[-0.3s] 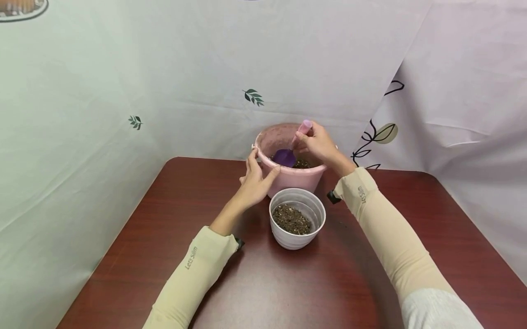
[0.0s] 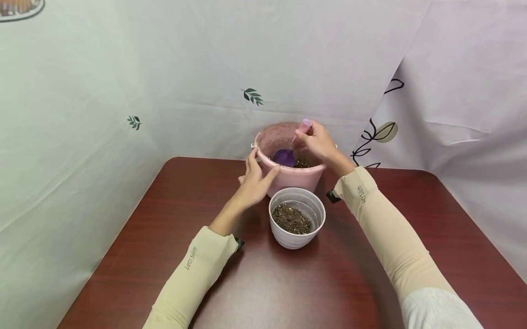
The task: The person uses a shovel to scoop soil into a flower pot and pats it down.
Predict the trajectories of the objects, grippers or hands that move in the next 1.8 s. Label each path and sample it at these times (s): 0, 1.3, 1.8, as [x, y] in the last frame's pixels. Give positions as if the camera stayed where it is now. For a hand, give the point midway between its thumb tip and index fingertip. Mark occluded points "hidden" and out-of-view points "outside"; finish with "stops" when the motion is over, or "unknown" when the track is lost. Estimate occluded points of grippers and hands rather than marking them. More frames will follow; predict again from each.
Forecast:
right hand: [294, 131] [304, 121] [309, 119]

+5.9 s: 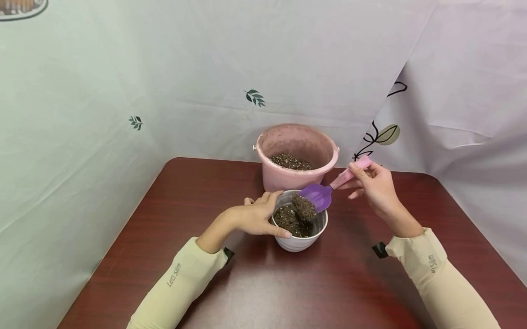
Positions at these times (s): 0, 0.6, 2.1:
purple shovel with pink handle: [331, 187] [329, 187] [335, 173]
right hand: [348, 168] [346, 168] [360, 155]

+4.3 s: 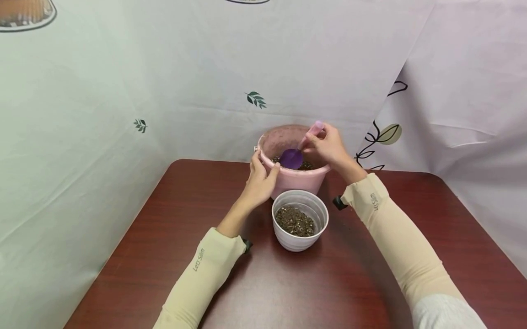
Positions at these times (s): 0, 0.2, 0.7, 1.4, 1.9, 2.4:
right hand: [305, 133] [302, 136] [298, 140] [301, 138] [302, 136] [319, 131]

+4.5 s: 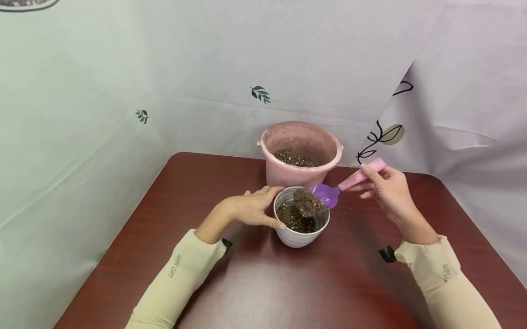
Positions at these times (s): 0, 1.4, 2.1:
purple shovel with pink handle: [339, 188] [333, 183] [342, 169]
right hand: [359, 169] [350, 173] [370, 154]

